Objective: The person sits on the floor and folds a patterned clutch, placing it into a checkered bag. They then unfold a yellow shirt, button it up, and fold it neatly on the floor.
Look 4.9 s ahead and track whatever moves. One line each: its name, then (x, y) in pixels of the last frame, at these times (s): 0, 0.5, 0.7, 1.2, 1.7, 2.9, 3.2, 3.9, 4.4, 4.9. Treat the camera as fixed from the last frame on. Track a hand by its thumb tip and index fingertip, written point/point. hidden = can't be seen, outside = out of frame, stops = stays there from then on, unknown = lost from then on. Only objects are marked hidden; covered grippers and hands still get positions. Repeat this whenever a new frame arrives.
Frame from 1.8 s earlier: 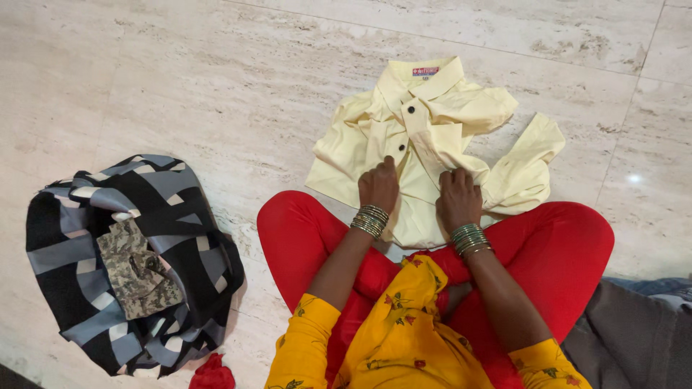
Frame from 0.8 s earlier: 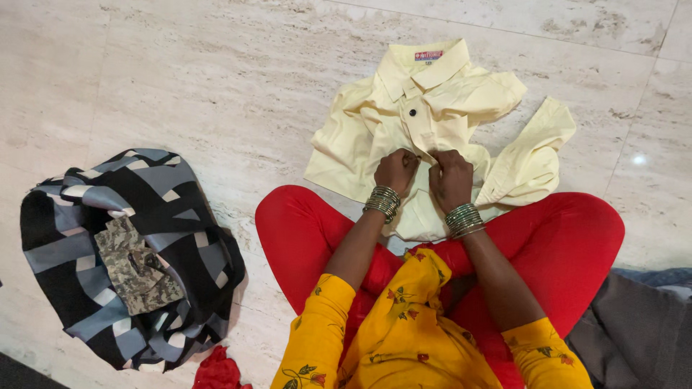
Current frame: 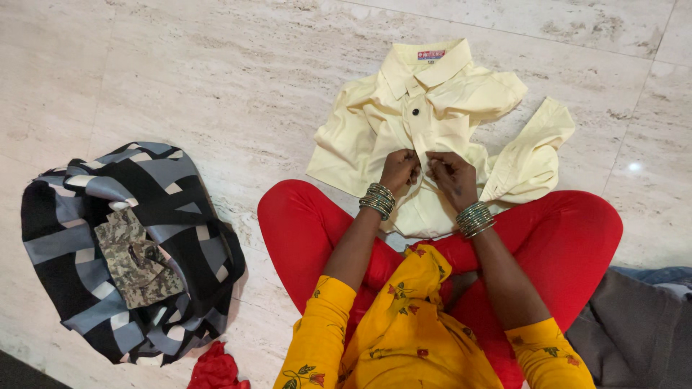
pale yellow button-up shirt: (430, 135) (431, 135) (432, 134) (430, 135) (430, 132) (420, 135) (420, 136) (406, 117) (398, 105) (399, 107)
left hand: (418, 159)/(420, 163) (421, 156)/(422, 166) (427, 158)/(419, 169) (419, 154)/(414, 160) (418, 148)/(414, 155) (360, 113)/(362, 116) (356, 113)/(359, 114) (349, 121)/(334, 100) (353, 125)/(322, 114) (358, 121)/(320, 112)
right hand: (433, 162)/(429, 155) (429, 161)/(437, 157) (428, 161)/(435, 155) (423, 163)/(424, 154) (422, 162)/(426, 144) (617, 167)/(634, 155) (590, 180)/(634, 148) (493, 136)/(495, 116) (441, 157)/(464, 170) (458, 142)/(447, 127)

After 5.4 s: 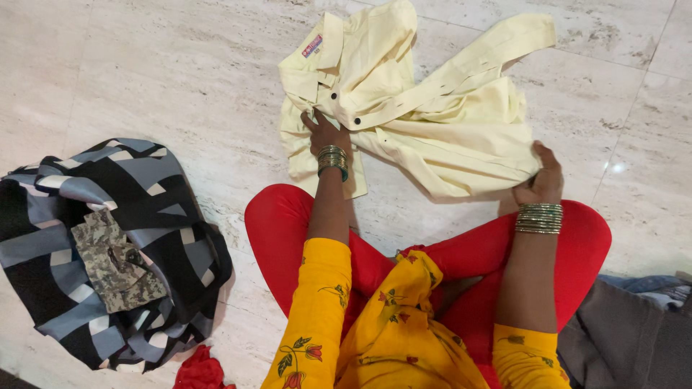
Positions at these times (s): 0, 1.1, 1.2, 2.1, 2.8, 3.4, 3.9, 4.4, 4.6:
pale yellow button-up shirt: (400, 112) (407, 119) (408, 118) (405, 124) (397, 122) (406, 124) stops
left hand: (346, 119)/(311, 108) (341, 122)/(307, 110) (340, 123)/(307, 110) (350, 132)/(349, 131) (404, 146)/(398, 148) (404, 149)/(398, 148) (407, 148)/(402, 147) (413, 153)/(411, 158) (410, 151)/(412, 156)
right hand: (537, 146)/(530, 142) (426, 176)/(443, 170) (410, 194)/(431, 179) (469, 171)/(477, 167) (407, 110)/(401, 104) (416, 153)/(414, 149) (418, 146)/(420, 142) stops

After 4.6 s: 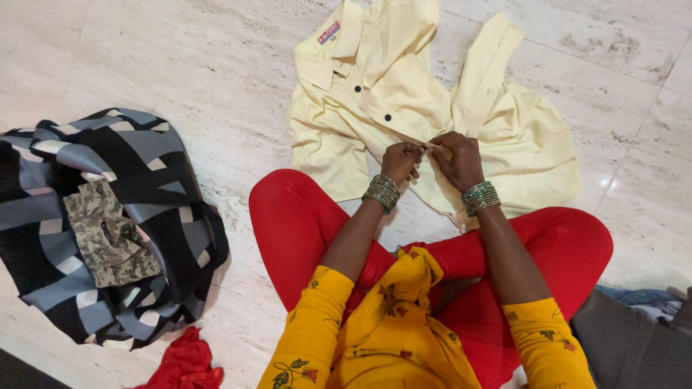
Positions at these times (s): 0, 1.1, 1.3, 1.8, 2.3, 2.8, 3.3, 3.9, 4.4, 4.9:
left hand: (421, 151)/(422, 155) (415, 162)/(417, 163) (413, 159)/(416, 165) (418, 157)/(416, 165) (414, 151)/(416, 157) (403, 135)/(401, 143) (395, 126)/(395, 133) (406, 134)/(408, 148) (432, 155)/(437, 153) (445, 155)/(445, 160)
right hand: (432, 150)/(434, 144) (426, 170)/(428, 160) (422, 170)/(427, 158) (421, 168)/(423, 158) (423, 163)/(421, 147) (482, 148)/(486, 144) (553, 160)/(548, 146) (446, 159)/(454, 144) (454, 149)/(458, 149) (453, 154)/(455, 147)

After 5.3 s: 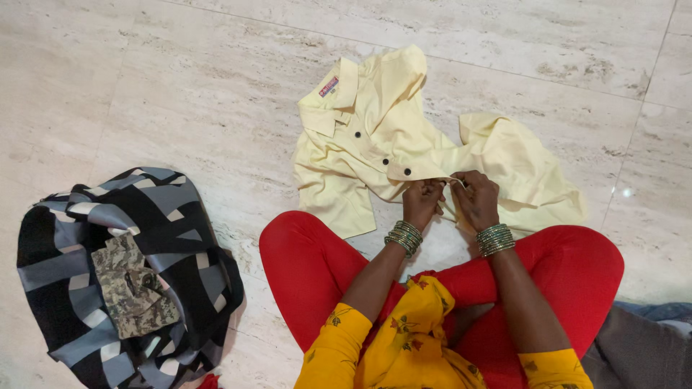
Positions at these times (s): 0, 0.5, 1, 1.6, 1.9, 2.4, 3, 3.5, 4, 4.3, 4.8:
pale yellow button-up shirt: (419, 155) (422, 153) (420, 154) (420, 154) (421, 155) (420, 154) (417, 150) (407, 147) stops
left hand: (443, 185)/(442, 186) (440, 186)/(443, 185) (438, 191)/(440, 196) (440, 191)/(440, 194) (439, 189)/(435, 187) (437, 183)/(433, 197) (414, 165)/(413, 176) (381, 152)/(385, 156) (383, 152)/(386, 156) (386, 153)/(387, 159) (393, 155)/(392, 162)
right hand: (453, 182)/(455, 178) (456, 187)/(452, 182) (444, 192)/(448, 183) (445, 194)/(450, 185) (442, 195)/(449, 187) (448, 188)/(448, 180) (466, 197)/(466, 183) (471, 180)/(471, 177) (448, 188)/(453, 182) (463, 183)/(462, 178) (463, 189)/(461, 189)

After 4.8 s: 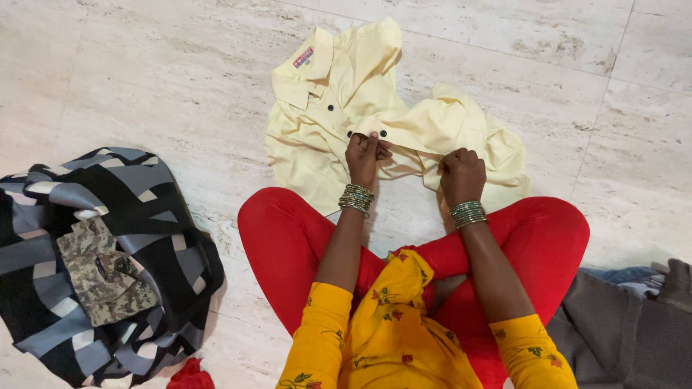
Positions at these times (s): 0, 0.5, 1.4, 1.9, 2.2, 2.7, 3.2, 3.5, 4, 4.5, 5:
pale yellow button-up shirt: (389, 125) (391, 125) (390, 125) (391, 127) (390, 127) (392, 129) (391, 130) (394, 132) (394, 133) (394, 133) (402, 134)
left hand: (375, 132)/(375, 139) (409, 156)/(412, 158) (415, 161)/(418, 161) (416, 164)/(417, 164) (415, 162)/(419, 161) (414, 164)/(416, 167) (416, 166)/(417, 173) (421, 165)/(414, 177) (420, 164)/(414, 175) (415, 161)/(413, 174) (398, 176)/(387, 173)
right hand: (445, 165)/(443, 165) (433, 163)/(441, 158) (433, 159)/(448, 170) (434, 159)/(434, 151) (428, 167)/(428, 159) (427, 168)/(425, 162) (424, 169)/(430, 161) (422, 170)/(428, 170) (431, 166)/(427, 161) (416, 182)/(421, 162) (450, 173)/(441, 148)

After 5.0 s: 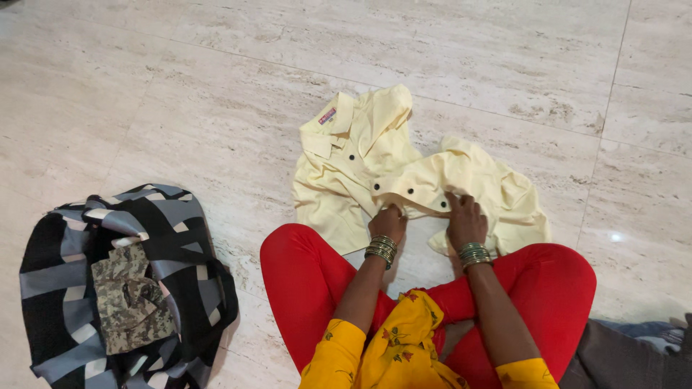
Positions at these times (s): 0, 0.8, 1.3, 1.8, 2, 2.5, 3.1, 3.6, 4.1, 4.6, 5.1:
pale yellow button-up shirt: (413, 179) (434, 183) (439, 167) (447, 184) (438, 182) (439, 175) (438, 223) (448, 185) (444, 181) (442, 173) (447, 167)
left hand: (408, 217)/(398, 214) (377, 212)/(376, 209) (361, 195)/(357, 188) (373, 191)/(370, 195) (372, 230)/(363, 210) (372, 210)/(363, 207) (337, 183)/(343, 189) (366, 123)/(361, 99) (359, 191)/(352, 182) (373, 134)/(380, 121) (368, 117)/(370, 111)
right hand: (456, 216)/(448, 194) (458, 216)/(456, 238) (475, 205)/(523, 179) (434, 235)/(435, 230) (451, 237)/(463, 228) (483, 229)/(500, 202) (537, 204)/(528, 207) (536, 155)/(548, 149) (539, 206)/(540, 194) (568, 140)/(581, 137) (585, 145)/(593, 153)

